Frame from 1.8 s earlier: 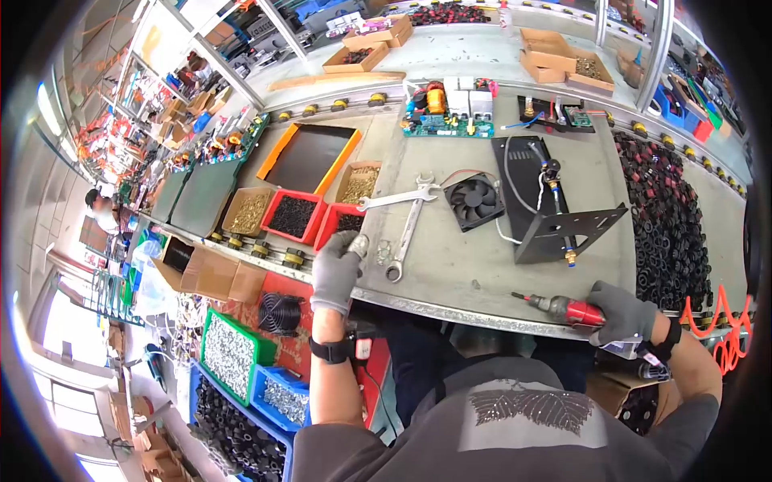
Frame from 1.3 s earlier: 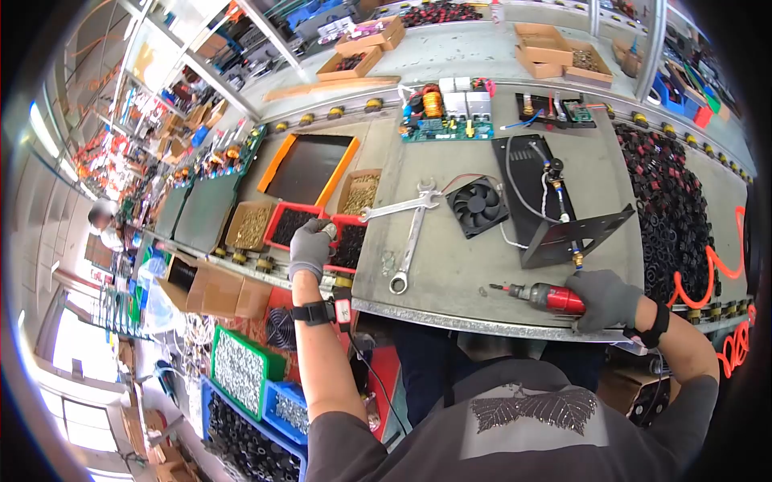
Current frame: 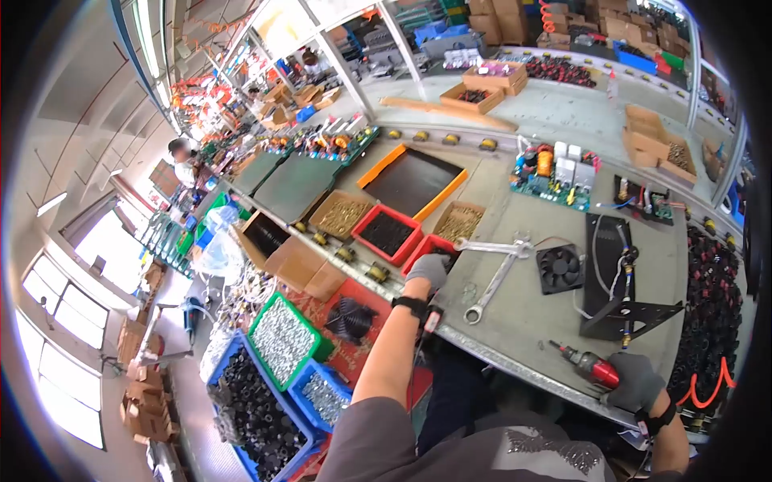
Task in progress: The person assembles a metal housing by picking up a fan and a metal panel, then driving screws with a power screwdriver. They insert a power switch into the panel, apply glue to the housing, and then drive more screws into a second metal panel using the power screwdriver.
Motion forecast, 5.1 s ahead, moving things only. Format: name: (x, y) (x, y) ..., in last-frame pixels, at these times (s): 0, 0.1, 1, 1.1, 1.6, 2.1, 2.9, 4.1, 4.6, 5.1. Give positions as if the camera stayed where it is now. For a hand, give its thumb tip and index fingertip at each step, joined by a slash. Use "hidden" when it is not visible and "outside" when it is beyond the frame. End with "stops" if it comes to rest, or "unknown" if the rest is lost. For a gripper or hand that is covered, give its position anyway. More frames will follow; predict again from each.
red pneumatic screwdriver: (596, 369) (594, 368) (593, 369) (594, 369) (596, 371) (593, 368) (594, 371) (577, 404) (580, 408) (608, 394)
small black screw: hidden hidden hidden hidden hidden hidden hidden hidden (567, 348) (596, 336)
left hand: (442, 269)/(447, 265) (445, 271)/(449, 265) (442, 268)/(441, 262) (442, 267)/(440, 263) (527, 315)/(531, 305) (513, 330)/(518, 305) (448, 273)/(449, 262) (547, 335)/(555, 328) (564, 335)/(569, 327) (423, 309)/(407, 290)
right hand: (607, 400)/(612, 370) (605, 401)/(612, 371) (603, 401)/(611, 374) (603, 400)/(612, 373) (606, 395)/(610, 368) (607, 396)/(609, 369) (604, 398)/(609, 374) (571, 440)/(572, 418) (572, 445)/(567, 425) (596, 430)/(601, 402)

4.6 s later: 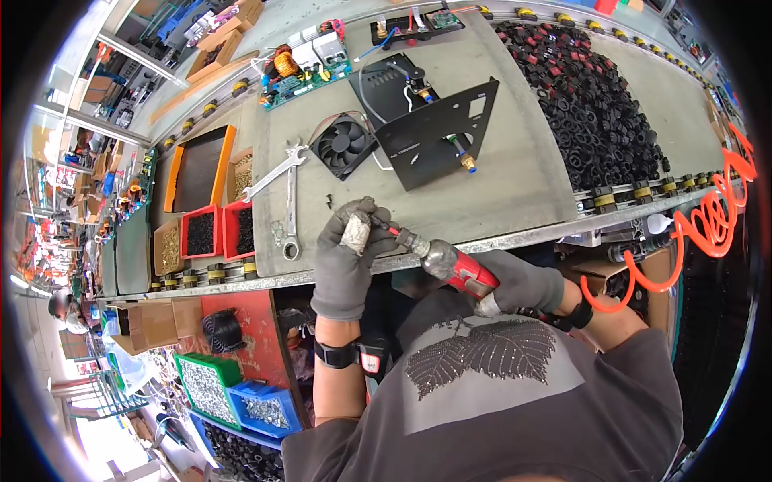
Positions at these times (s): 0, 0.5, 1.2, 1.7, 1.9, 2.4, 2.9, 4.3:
red pneumatic screwdriver: (460, 269) (483, 235) (479, 232) (482, 235) (498, 240) (560, 227) (541, 225) (566, 210)
round wire fan grille: hidden hidden (224, 329) (227, 297) (291, 256) (448, 156) (446, 152) (495, 142)
small black screw: (379, 223) (416, 184) (412, 187) (410, 190) (418, 183) (498, 128) (473, 136) (502, 125)
left hand: (356, 216)/(368, 199) (223, 291)/(207, 283) (228, 329)/(199, 310) (259, 300)/(199, 271) (339, 271)/(254, 219) (444, 180)/(429, 166) (436, 173)/(420, 166) (351, 128)/(362, 114)
right hand: (482, 314)/(459, 294) (499, 281)/(483, 246) (498, 279)/(481, 243) (497, 277)/(484, 245) (512, 283)/(495, 250) (561, 284)/(554, 250) (548, 276)/(536, 247) (580, 261)/(569, 246)

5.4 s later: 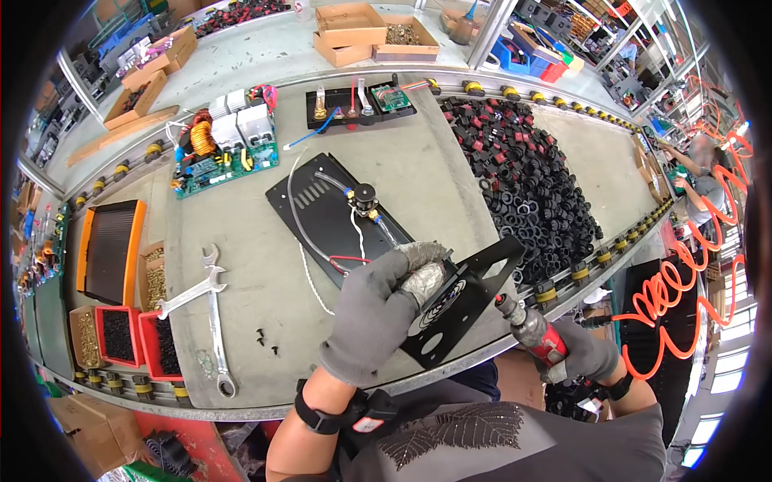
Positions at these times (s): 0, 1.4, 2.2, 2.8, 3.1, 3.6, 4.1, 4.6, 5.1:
red pneumatic screwdriver: (539, 336) (541, 350) (463, 403) (471, 403) (479, 407) (489, 391) (487, 387) (488, 395) (491, 399)
black cooling fan: (425, 283) (417, 303) hidden hidden hidden hidden hidden hidden hidden
round wire fan grille: (444, 304) (445, 295) (428, 306) (428, 306) (428, 306) (429, 305) (431, 302) (429, 299) (427, 305)
small black screw: (275, 351) (275, 351) (339, 368) (393, 378) (434, 393) (444, 354) hidden hidden hidden
left hand: (431, 276)/(437, 253) (434, 326)/(417, 287) (292, 366)/(289, 354) (371, 365)/(388, 360) (399, 377)/(406, 364) (421, 331)/(396, 301) (415, 331)/(394, 314) (408, 333)/(390, 310) (262, 352)/(241, 340)
right hand: (546, 381)/(534, 355) (552, 397)/(543, 381) (483, 437)/(456, 415) (489, 436)/(479, 421) (499, 435)/(484, 425) (501, 423)/(495, 408) (500, 422)/(496, 409) (501, 430)/(491, 424) (511, 432)/(490, 416)

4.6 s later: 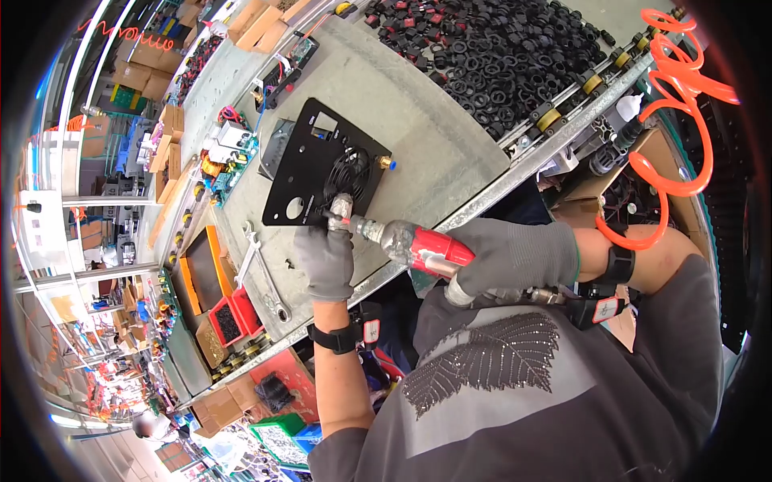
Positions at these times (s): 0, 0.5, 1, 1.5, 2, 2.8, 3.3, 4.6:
red pneumatic screwdriver: (427, 249) (453, 257) (430, 274) (440, 268) (445, 244) (447, 260) (434, 271) (459, 197)
small black screw: hidden hidden (339, 261) (353, 253) (363, 217) hidden hidden hidden
small black screw: (289, 263) (289, 263) (289, 263) (289, 263) (289, 263) (281, 267) (349, 256) (373, 160)
left hand: (344, 210)/(336, 199) (294, 274)/(280, 272) (317, 270)/(330, 253) (338, 246)/(357, 240) (320, 229)/(311, 210) (287, 260)/(275, 257) (322, 256)/(343, 247) (367, 217)/(347, 193)
right hand: (453, 295)/(458, 288) (484, 300)/(472, 281) (453, 304)/(451, 292) (473, 307)/(461, 293) (470, 284)/(461, 269) (472, 300)/(474, 281) (454, 304)/(450, 287) (482, 240)/(484, 230)

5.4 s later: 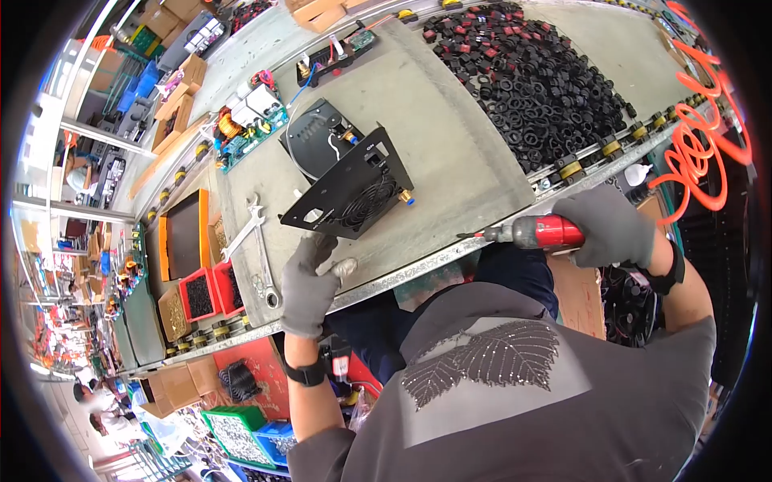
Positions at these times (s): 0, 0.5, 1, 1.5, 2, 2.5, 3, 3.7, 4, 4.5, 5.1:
red pneumatic screwdriver: (545, 231) (637, 249) hidden hidden hidden hidden hidden hidden hidden hidden hidden
black bent metal panel: (344, 181) (344, 181) (344, 181) (344, 181) (344, 181) (344, 181) (344, 181) (344, 181) (352, 166) (348, 156) (350, 173)
red rocker power switch: hidden hidden hidden hidden hidden hidden hidden (483, 68) (423, 178) (402, 168) (379, 159)
silver open-end wrench: (241, 235) (241, 235) (241, 235) (241, 235) (243, 225) (255, 225) (252, 240) stops
left hand: (358, 264)/(329, 227) (355, 266)/(330, 233) (360, 264)/(330, 236) (269, 270)/(263, 257) (244, 246)/(231, 226) (263, 236)/(252, 216) (308, 249)/(256, 215) (297, 228)/(232, 186) (360, 207)/(346, 136) (391, 169)/(361, 135) (358, 167)/(310, 123)
right hand: (574, 251)/(566, 224) (661, 280)/(664, 257) (602, 263)/(609, 251) (545, 256)/(535, 232) (485, 197)/(479, 183) (514, 90)/(512, 84) (498, 65)/(490, 51) (485, 82)/(469, 51) (431, 189)/(416, 159) (399, 169)/(380, 135) (457, 82)/(447, 68)

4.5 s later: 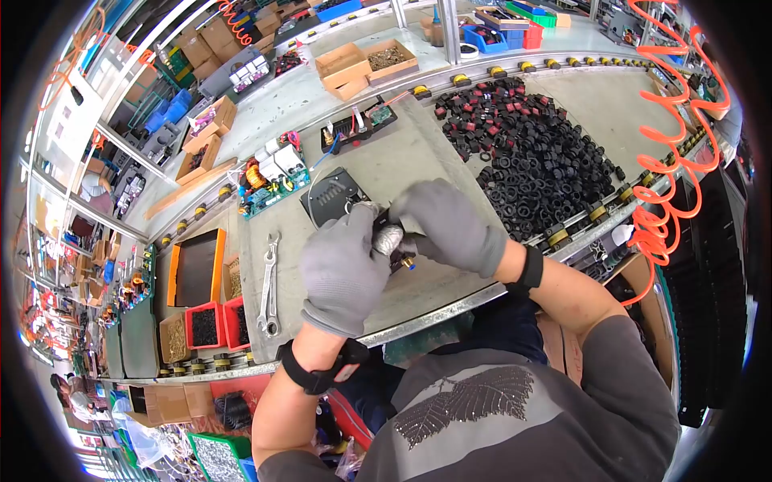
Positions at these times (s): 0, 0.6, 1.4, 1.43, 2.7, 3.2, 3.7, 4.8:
black bent metal panel: (364, 223) (365, 237) (365, 237) (365, 237) (311, 272) (306, 270) (307, 271) (325, 259)
round wire fan grille: (377, 265) (377, 265) (377, 265) (377, 265) (321, 292) hidden hidden hidden
red rocker power switch: (407, 238) (390, 229) (390, 229) (390, 229) (316, 275) (302, 283) (306, 281) (313, 278)
black plastic cable gland: hidden hidden (459, 243) (455, 249) (263, 298) (264, 305) (265, 299) hidden
left hand: (399, 238)/(378, 210) (375, 235)/(343, 198) (454, 243)/(462, 233) (452, 255)/(457, 238) (279, 297)/(255, 292) (272, 297)/(255, 291) (281, 297)/(264, 288) (282, 302)/(267, 295)
right hand: (405, 238)/(392, 210) (460, 162)/(452, 148) (472, 236)/(462, 224) (474, 211)/(467, 200) (267, 275)/(265, 272) (271, 265)/(261, 269) (266, 270)/(266, 268) (262, 279)/(269, 271)

